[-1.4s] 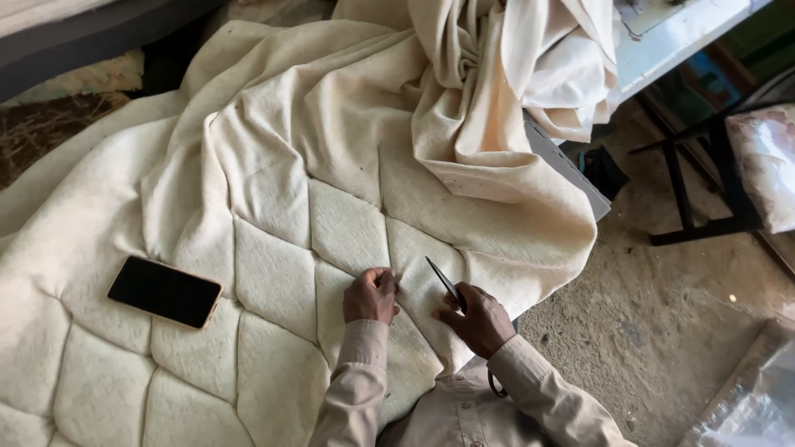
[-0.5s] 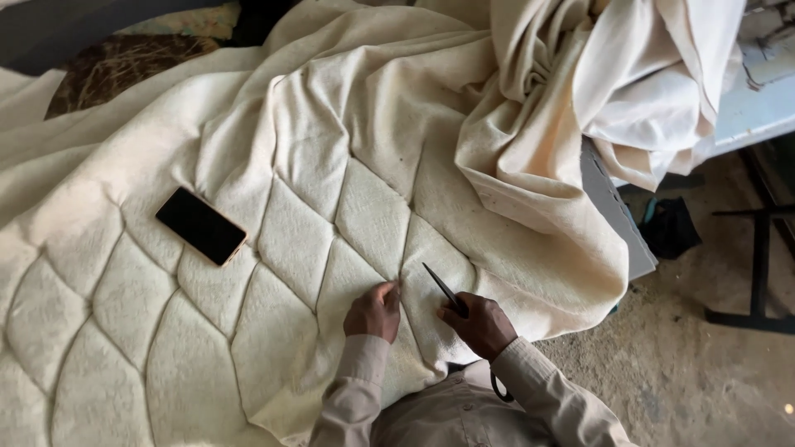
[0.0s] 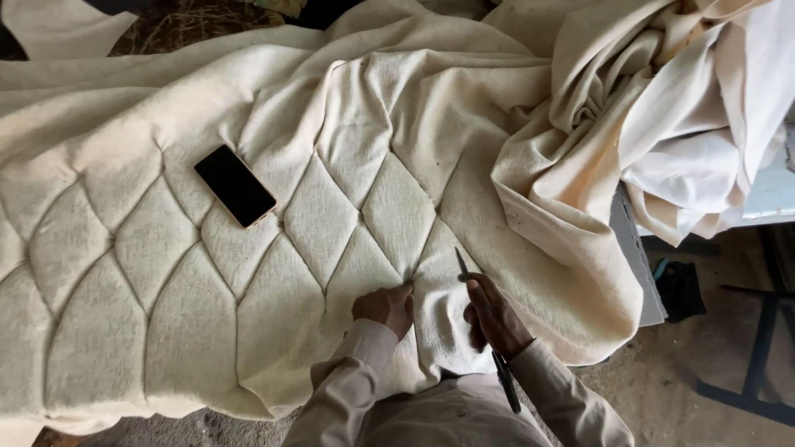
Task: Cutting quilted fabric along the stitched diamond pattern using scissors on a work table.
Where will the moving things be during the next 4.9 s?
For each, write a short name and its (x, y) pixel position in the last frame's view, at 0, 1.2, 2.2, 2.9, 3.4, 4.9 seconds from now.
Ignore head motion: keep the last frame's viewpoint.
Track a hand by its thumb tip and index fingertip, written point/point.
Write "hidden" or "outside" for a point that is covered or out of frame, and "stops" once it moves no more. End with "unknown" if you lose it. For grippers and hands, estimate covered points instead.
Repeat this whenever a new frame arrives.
black-handled scissors: (484, 318) (410, 366) (487, 361) (515, 242) (424, 255) (471, 140)
left hand: (413, 300)/(414, 288) (444, 228)/(442, 224) (420, 277)/(414, 219) (423, 287)/(411, 250) (380, 299)/(390, 284) (437, 315)/(420, 276)
right hand: (469, 282)/(458, 281) (393, 318)/(400, 295) (460, 325)/(451, 301) (491, 222)/(470, 224) (454, 300)/(446, 279) (464, 116)/(452, 125)

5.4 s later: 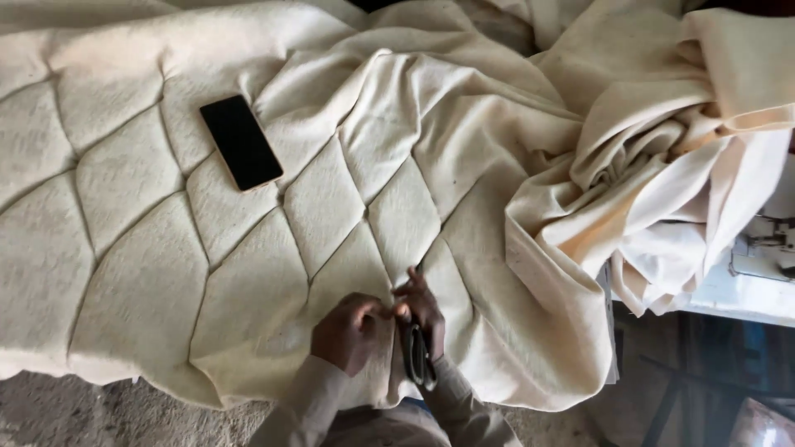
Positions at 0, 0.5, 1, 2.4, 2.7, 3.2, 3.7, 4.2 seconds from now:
black-handled scissors: (415, 320) (422, 391) (530, 383) (509, 321) (514, 327) (532, 333) (472, 302) (409, 371)
left hand: (380, 311)/(388, 309) (394, 275)/(403, 270) (393, 304)/(406, 273) (351, 319)/(309, 298) (353, 331)/(308, 309) (345, 371)/(310, 344) (302, 355)/(285, 375) (310, 360)/(314, 342)
right hand: (402, 302)/(395, 309) (404, 375)/(393, 383) (548, 362)/(513, 370) (518, 297)/(487, 310) (518, 302)/(487, 315) (539, 306)/(503, 322) (491, 286)/(450, 270) (398, 376)/(395, 376)

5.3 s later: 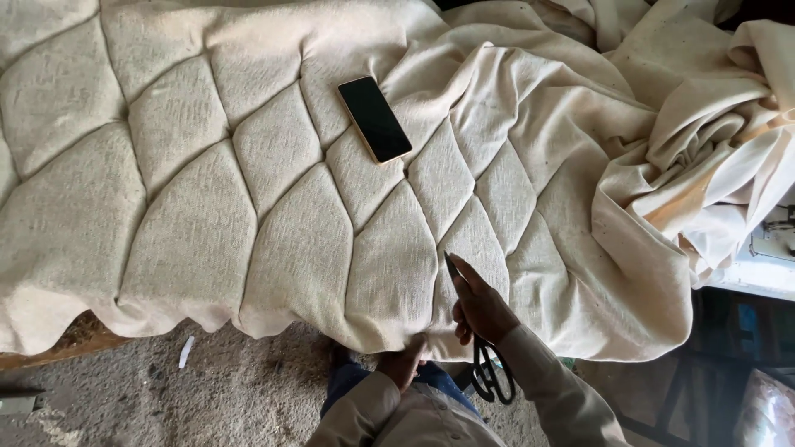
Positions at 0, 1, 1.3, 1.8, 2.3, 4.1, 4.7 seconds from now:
black-handled scissors: (473, 322) (452, 404) (449, 419) (486, 340) (463, 318) (484, 292) (470, 308)
left hand: (426, 334)/(424, 344) (419, 348)/(410, 365) (418, 336)/(409, 352) (396, 313)/(412, 312) (400, 313)/(417, 311) (382, 316)/(408, 308) (395, 320)/(400, 313)
right hand: (457, 279)/(452, 256) (432, 354)/(424, 326) (429, 372)/(427, 344) (454, 311)/(449, 291) (426, 287)/(432, 253) (446, 246)/(442, 241) (449, 272)/(437, 263)

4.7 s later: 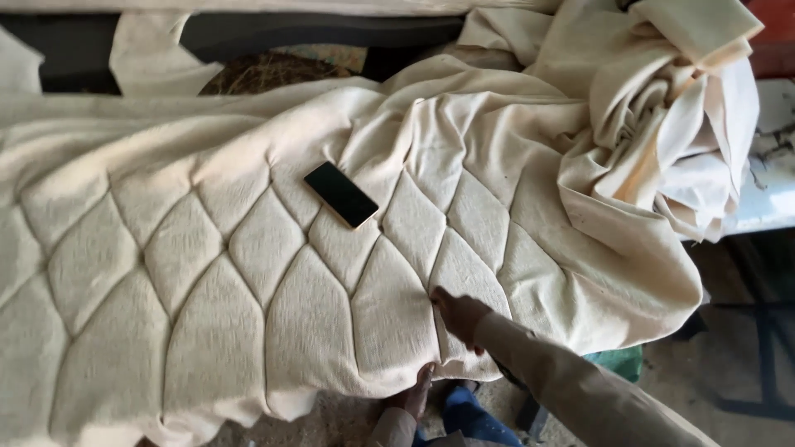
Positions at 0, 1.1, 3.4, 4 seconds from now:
black-handled scissors: (476, 334) (441, 335) (435, 300) (408, 271)
right hand: (445, 307)/(434, 301) (433, 305)/(434, 270) (409, 265)/(401, 251) (387, 244)/(380, 236)

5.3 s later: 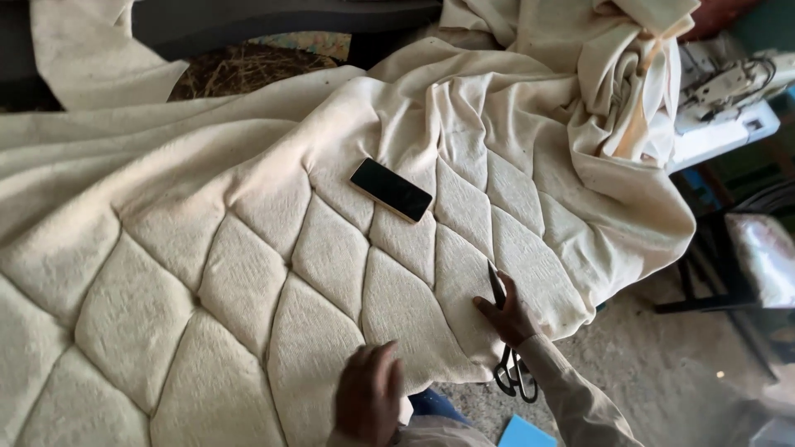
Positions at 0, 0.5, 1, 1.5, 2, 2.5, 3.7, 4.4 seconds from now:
black-handled scissors: (507, 327) (504, 328) (510, 272) (508, 254) (450, 216) (445, 185) (451, 167) (578, 262)
left hand: (395, 360)/(394, 342) (436, 302)/(434, 283) (470, 301)/(466, 296) (503, 311)/(510, 319) (468, 335)/(451, 326) (468, 329)/(449, 344) (459, 327)/(441, 346) (460, 343)/(450, 337)
right hand: (477, 300)/(497, 272) (487, 293)/(491, 277) (478, 307)/(478, 301) (513, 238)/(490, 219) (457, 176)/(439, 190) (441, 156)/(430, 168) (451, 137)/(439, 148) (592, 234)/(569, 232)

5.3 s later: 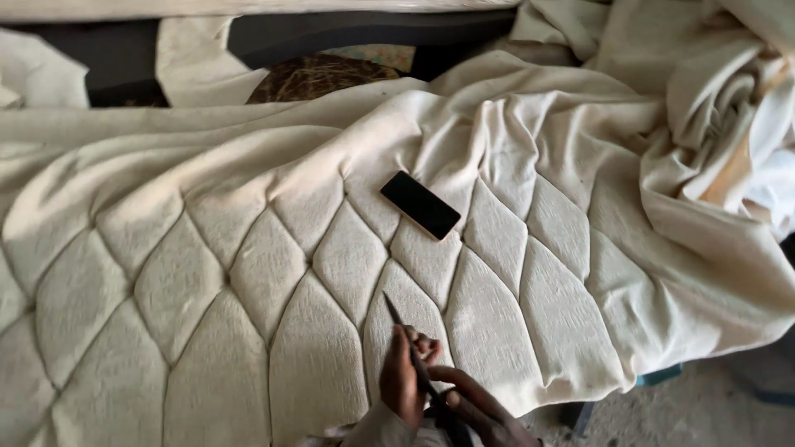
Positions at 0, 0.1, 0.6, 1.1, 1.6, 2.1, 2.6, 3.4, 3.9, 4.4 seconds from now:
black-handled scissors: (422, 372) (440, 373) (439, 300) (494, 356) (474, 393) outside outside outside outside outside
left hand: (396, 328)/(414, 342) (421, 332)/(439, 344) (395, 303)/(378, 271) (392, 303)/(377, 274) (439, 308)/(449, 285) (454, 319)/(462, 292) (462, 335)/(460, 299) (379, 446)/(392, 426) (363, 408)/(396, 400) (383, 446)/(381, 441)
right hand: (449, 399)/(432, 371) (441, 385)/(431, 348) (421, 278)/(412, 274) (464, 328)/(459, 332) (468, 364)/(465, 337) (471, 412)/(468, 387) outside outside outside outside

